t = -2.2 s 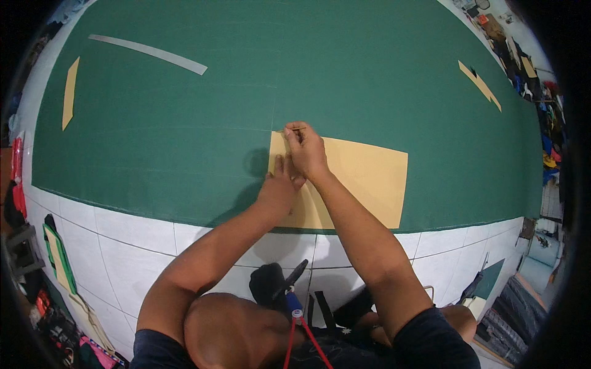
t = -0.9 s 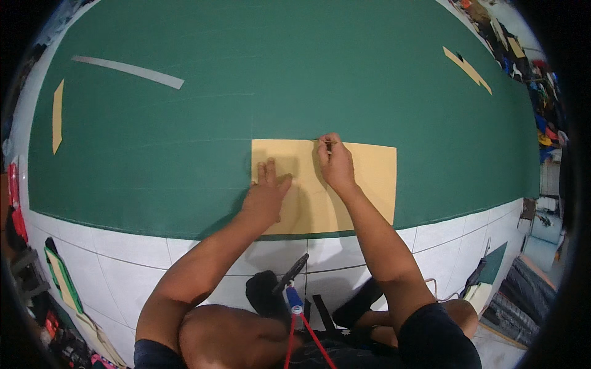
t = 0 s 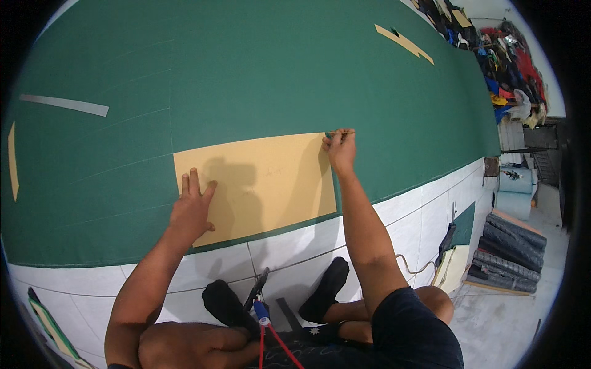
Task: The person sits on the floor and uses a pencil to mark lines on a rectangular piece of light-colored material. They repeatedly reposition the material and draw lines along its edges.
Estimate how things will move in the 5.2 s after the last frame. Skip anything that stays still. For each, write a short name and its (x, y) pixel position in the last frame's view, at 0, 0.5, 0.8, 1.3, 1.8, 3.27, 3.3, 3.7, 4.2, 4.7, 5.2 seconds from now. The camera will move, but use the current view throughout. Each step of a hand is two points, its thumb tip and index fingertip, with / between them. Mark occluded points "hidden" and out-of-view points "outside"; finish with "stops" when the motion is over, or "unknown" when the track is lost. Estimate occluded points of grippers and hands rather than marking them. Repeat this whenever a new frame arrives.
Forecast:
short thin pencil: (340, 133) (257, 211) (208, 248) (205, 247) (259, 235) (293, 224) (293, 225) (291, 223) (290, 231) (290, 228) (326, 215)
left hand: (210, 231)/(212, 184) (210, 227)/(213, 180) (210, 226)/(214, 178) (198, 218)/(213, 174) (199, 233)/(214, 177) (192, 236)/(205, 181) (196, 234)/(208, 181) (279, 212)/(289, 175) (278, 215)/(296, 175) (281, 214)/(299, 175) (292, 210)/(297, 174)
right hand: (335, 130)/(336, 130) (253, 211)/(252, 205) (206, 252)/(203, 245) (205, 250)/(201, 243) (256, 239)/(253, 234) (298, 227)/(295, 210) (298, 228)/(295, 210) (296, 227)/(292, 209) (293, 230)/(287, 229) (289, 232)/(285, 226) (322, 219)/(321, 214)

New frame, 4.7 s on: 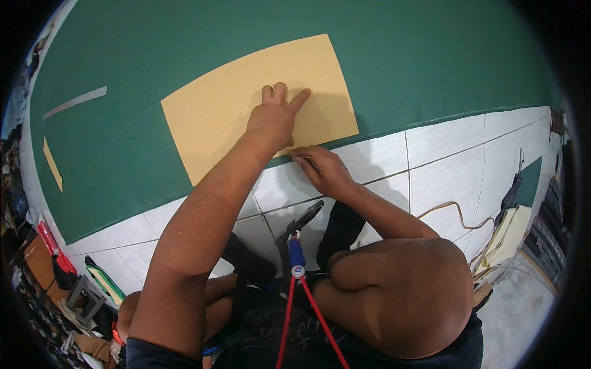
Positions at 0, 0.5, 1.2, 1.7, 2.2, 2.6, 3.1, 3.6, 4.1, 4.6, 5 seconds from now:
large tan rectangular pattern sheet: (258, 105) (258, 105) (258, 105) (258, 105) (258, 105) (258, 105) (258, 105) (258, 105) (252, 90) (238, 34) (230, 36)
short thin pencil: (300, 157) (348, 140) (370, 136) (372, 138) (356, 117) (334, 40) (328, 41) (364, 134) (323, 184) (309, 184) (315, 180)
left hand: (291, 140)/(307, 92) (305, 135)/(305, 92) (331, 135)/(304, 93) (337, 136)/(330, 87) (343, 133)/(330, 86) (344, 135)/(332, 89) (343, 136)/(331, 88) (339, 133)/(327, 87) (286, 131)/(265, 101) (273, 85)/(260, 72) (347, 239)/(345, 217)
right hand: (298, 161)/(295, 154) (342, 144)/(342, 138) (366, 138)/(366, 132) (367, 140)/(366, 133) (356, 121)/(355, 115) (331, 46)/(332, 41) (331, 48)/(328, 40) (366, 135)/(364, 126) (322, 201)/(322, 196) (312, 206)/(315, 203) (317, 205)/(313, 194)

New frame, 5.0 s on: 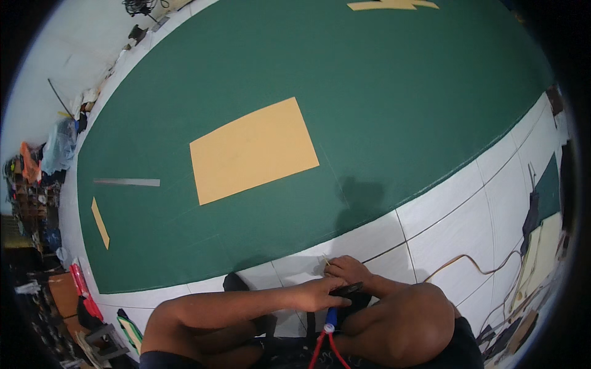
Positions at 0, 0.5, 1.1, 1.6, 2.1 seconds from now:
short thin pencil: (327, 263) (338, 220) (286, 153) (230, 106) (266, 144)
left hand: (345, 304)/(348, 288) (236, 222)/(259, 205) (162, 365)/(181, 362) (118, 332)/(123, 317) (144, 342)/(146, 328)
right hand: (330, 283)/(325, 274) (336, 235)/(337, 230) (281, 153)/(293, 146) (222, 110)/(235, 103) (260, 151)/(272, 144)

